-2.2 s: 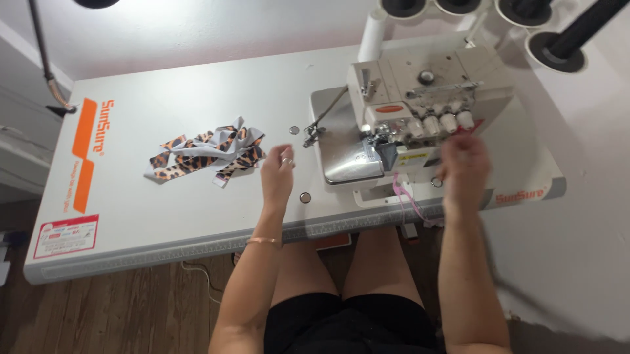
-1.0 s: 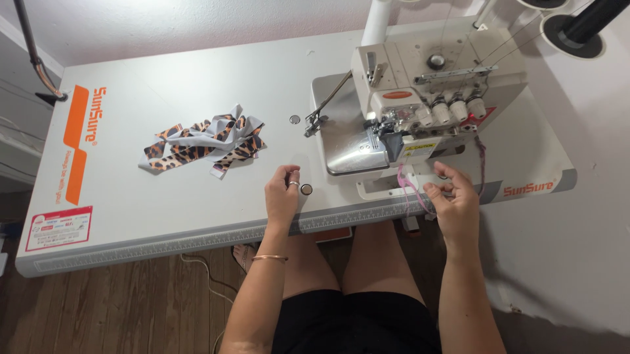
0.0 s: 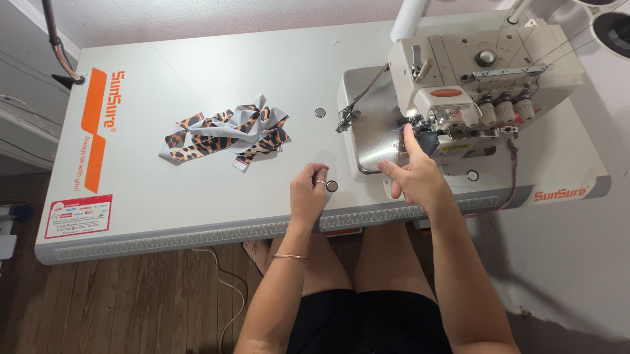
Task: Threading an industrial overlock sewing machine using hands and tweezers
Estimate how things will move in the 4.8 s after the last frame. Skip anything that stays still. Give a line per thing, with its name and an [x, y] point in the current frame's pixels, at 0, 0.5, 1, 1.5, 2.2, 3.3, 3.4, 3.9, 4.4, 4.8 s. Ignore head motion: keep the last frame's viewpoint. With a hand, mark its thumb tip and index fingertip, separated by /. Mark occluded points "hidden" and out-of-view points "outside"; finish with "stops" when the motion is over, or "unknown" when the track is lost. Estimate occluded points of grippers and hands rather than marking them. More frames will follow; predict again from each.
left hand: [323, 171]/[327, 171] [322, 171]/[327, 171] [323, 170]/[327, 170] [322, 166]/[329, 165] [408, 136]/[405, 125] stops
right hand: [382, 165]/[408, 128] [387, 162]/[411, 129] [393, 165]/[412, 128] [398, 169]/[406, 131] [416, 174]/[417, 186] stops

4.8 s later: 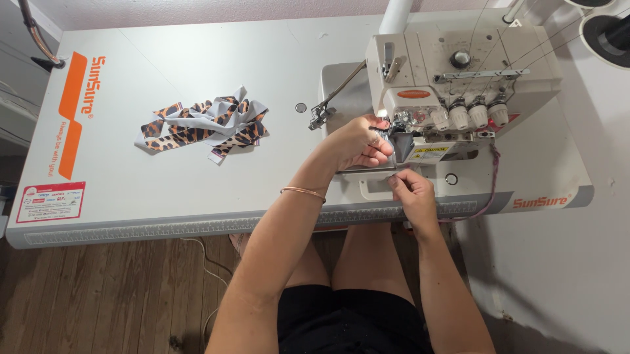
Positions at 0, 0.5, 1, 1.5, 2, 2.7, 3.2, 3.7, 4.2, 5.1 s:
thin sewing thread: [391, 162] [390, 162] [388, 157] [387, 154] [388, 154] [394, 160] [394, 176] [387, 203] [398, 130] [369, 216]
left hand: [380, 141]/[385, 126] [378, 141]/[383, 124] [380, 132]/[384, 128] [377, 114]/[374, 107] [370, 122]/[372, 122] [388, 127]/[387, 131] [390, 179]/[390, 183] [380, 238]/[380, 236] [392, 140]/[402, 132] [350, 239]/[360, 233]
right hand: [390, 176]/[392, 190] [391, 176]/[393, 191] [389, 179]/[390, 192] [388, 181]/[390, 195] [390, 180]/[390, 194] [392, 178]/[392, 192] [401, 177]/[391, 183] [398, 195]/[384, 192] [357, 278]/[352, 276] [378, 206]/[368, 206]

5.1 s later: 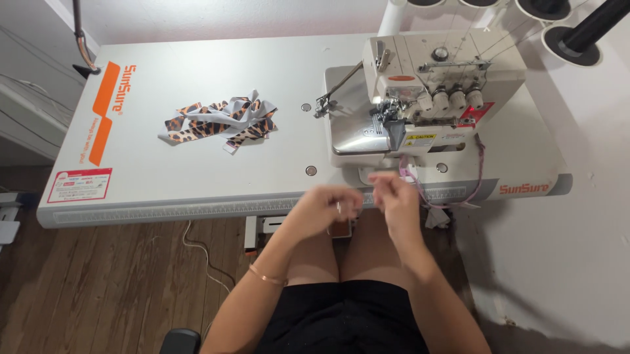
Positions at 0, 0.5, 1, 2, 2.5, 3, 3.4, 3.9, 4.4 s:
thin sewing thread: [368, 187] [378, 116] [387, 141] [388, 137] [388, 137] [388, 138] [387, 137] [375, 114] [372, 110]
left hand: [352, 206]/[361, 201] [373, 113]/[374, 116] [373, 116]/[374, 118] [372, 113]/[371, 116] [371, 112]/[369, 117] [374, 114]/[371, 119] [369, 116]/[369, 120] [368, 112]/[368, 115] [365, 112]/[367, 114]
right hand: [377, 179]/[367, 179] [414, 188]/[415, 195] [406, 167]/[401, 167] [407, 163]/[402, 164] [407, 165]/[403, 167] [406, 163]/[402, 165] [406, 165]/[402, 166] [398, 149]/[391, 135] [391, 132]/[386, 109]

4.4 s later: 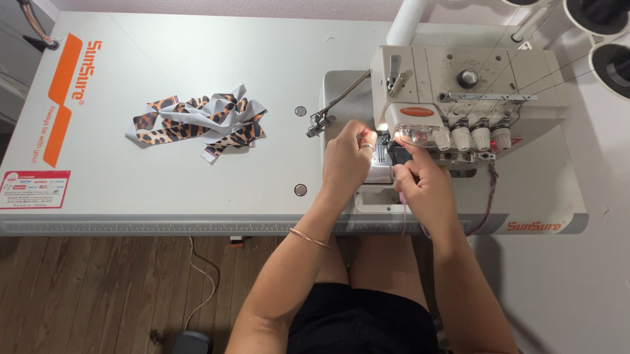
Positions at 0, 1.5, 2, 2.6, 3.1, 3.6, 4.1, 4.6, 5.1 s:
thin sewing thread: [378, 137] [388, 137] [386, 140] [383, 138] [391, 143] [397, 162] [384, 153] [384, 149] [383, 147]
left hand: [369, 138]/[371, 140] [380, 139]/[379, 143] [379, 142]/[377, 148] [376, 140]/[373, 144] [388, 160]/[384, 156] [390, 179]/[389, 179] [373, 159]/[383, 140] [378, 162]/[385, 142] [371, 164]/[384, 137]
right hand: [398, 169]/[395, 140] [398, 161]/[396, 139] [405, 177]/[392, 159] [393, 163]/[392, 139] [396, 164]/[393, 140] [405, 157]/[396, 159] [389, 160]/[383, 151] [383, 161]/[370, 155] [384, 166]/[377, 172]

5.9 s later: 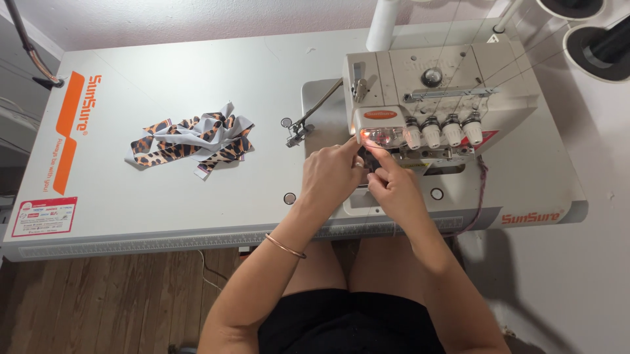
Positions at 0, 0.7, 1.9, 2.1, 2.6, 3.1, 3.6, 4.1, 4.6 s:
thin sewing thread: [361, 147] [354, 166] [367, 140] [369, 140] [375, 160] [374, 179] [384, 224] [394, 251] [400, 271]
left hand: [357, 160]/[362, 146] [355, 168]/[350, 155] [360, 143]/[366, 145] [363, 142]/[367, 143] [374, 175]/[369, 178] [375, 220]/[371, 218] [384, 265]/[382, 267] [386, 253]/[383, 252] [402, 286]/[415, 263]
right hand: [373, 180]/[365, 147] [356, 208]/[350, 171] [378, 168]/[374, 140] [386, 164]/[378, 138] [395, 164]/[382, 159] [375, 167]/[366, 152] [388, 216]/[375, 206] [409, 260]/[398, 256] [403, 284]/[412, 291]

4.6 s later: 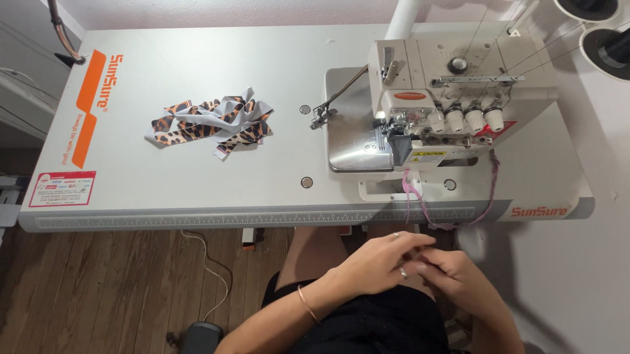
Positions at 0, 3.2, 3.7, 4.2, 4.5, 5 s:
thin sewing thread: [415, 254] hidden [479, 291] [453, 205] [436, 196] [420, 194]

